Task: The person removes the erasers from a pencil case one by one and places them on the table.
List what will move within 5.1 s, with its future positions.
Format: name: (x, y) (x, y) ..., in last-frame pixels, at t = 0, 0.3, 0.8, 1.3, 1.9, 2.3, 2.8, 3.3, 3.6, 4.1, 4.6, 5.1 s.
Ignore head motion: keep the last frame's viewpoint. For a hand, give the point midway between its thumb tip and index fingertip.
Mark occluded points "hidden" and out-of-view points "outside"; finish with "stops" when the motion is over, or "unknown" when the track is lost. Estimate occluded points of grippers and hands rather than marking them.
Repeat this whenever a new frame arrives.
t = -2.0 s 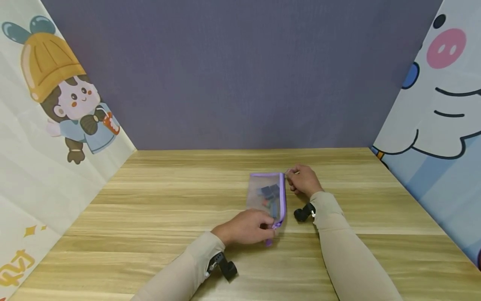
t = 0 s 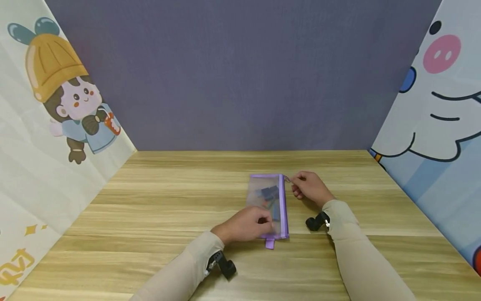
left hand: (273, 231) (274, 228) (275, 213) (279, 203) (279, 198) (282, 198) (285, 202) (283, 199) (280, 196) (275, 195) (269, 193) (266, 191)

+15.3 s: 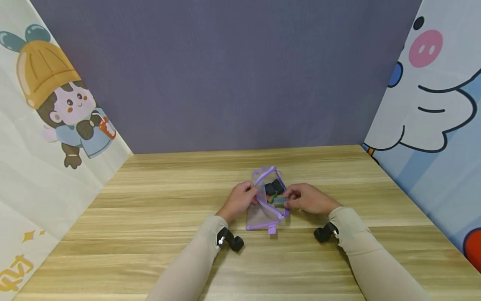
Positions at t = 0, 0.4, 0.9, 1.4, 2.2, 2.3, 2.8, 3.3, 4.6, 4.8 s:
blue-green rectangular eraser: (281, 201) (282, 199) (282, 198) (282, 196) (282, 193) (282, 193) (283, 191) (285, 190) (296, 188) (300, 186)
right hand: (287, 204) (288, 202) (288, 201) (289, 200) (289, 196) (290, 196) (291, 194) (294, 194) (304, 191) (308, 189)

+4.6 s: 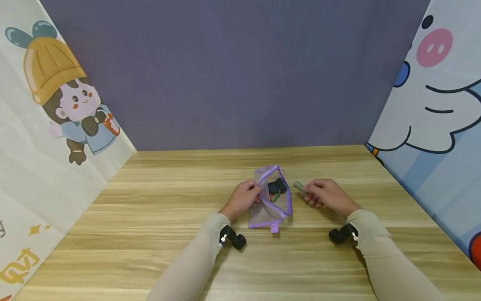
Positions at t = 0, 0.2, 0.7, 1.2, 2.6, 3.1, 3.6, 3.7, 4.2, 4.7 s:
blue-green rectangular eraser: (300, 187) (304, 186) (308, 183) (312, 180) (319, 177) (321, 176) (323, 177) (324, 178) (325, 181) (325, 183)
right hand: (308, 190) (311, 189) (316, 186) (321, 185) (326, 180) (329, 179) (332, 181) stops

